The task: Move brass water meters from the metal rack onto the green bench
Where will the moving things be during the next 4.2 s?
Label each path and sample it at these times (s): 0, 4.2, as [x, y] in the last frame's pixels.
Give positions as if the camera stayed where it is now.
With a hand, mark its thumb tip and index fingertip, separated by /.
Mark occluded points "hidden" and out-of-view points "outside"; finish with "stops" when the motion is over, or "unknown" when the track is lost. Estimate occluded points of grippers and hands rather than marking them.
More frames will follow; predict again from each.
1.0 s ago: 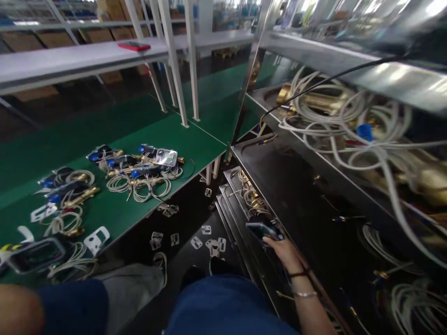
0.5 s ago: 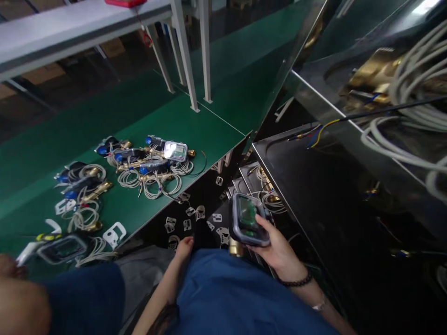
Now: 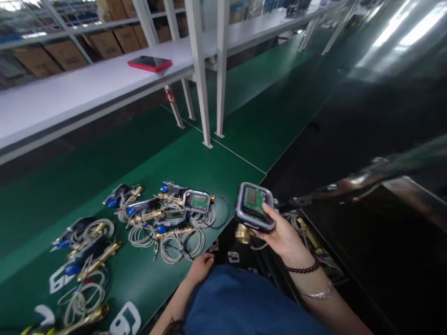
brass water meter with clear display cover: [254, 208] [216, 188]
left hand: [216, 258]/[214, 257] [167, 179]/[158, 189]
right hand: [259, 205]/[255, 206] [297, 243]/[298, 239]

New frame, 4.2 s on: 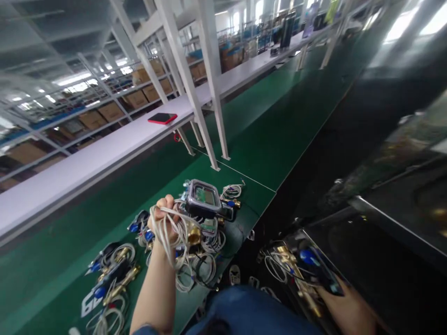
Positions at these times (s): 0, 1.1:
brass water meter with blue cap: [316, 270] [201, 188]
right hand: [312, 272]/[315, 267] [202, 197]/[203, 193]

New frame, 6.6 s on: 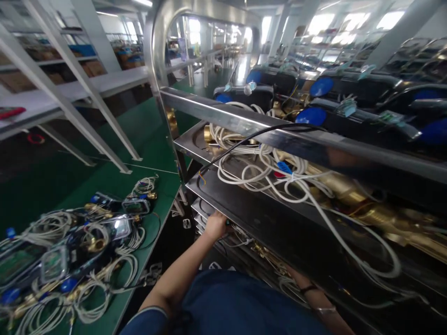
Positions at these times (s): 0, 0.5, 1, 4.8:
brass water meter with dark housing: hidden [83, 271] outside hidden
brass water meter with blue cap: hidden hidden [120, 251] outside
left hand: [231, 221]/[229, 213] [116, 277]/[104, 266] outside outside

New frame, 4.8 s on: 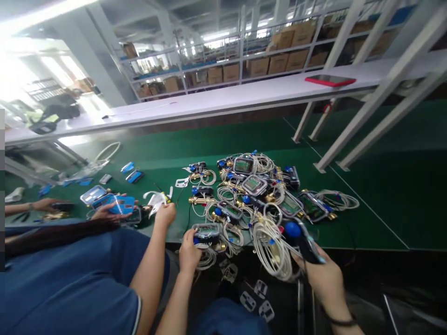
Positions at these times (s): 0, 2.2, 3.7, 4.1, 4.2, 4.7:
brass water meter with dark housing: [207, 234] [197, 220] stops
brass water meter with blue cap: [300, 240] [229, 216] stops
brass water meter with dark display: hidden hidden hidden hidden [238, 226] [211, 170]

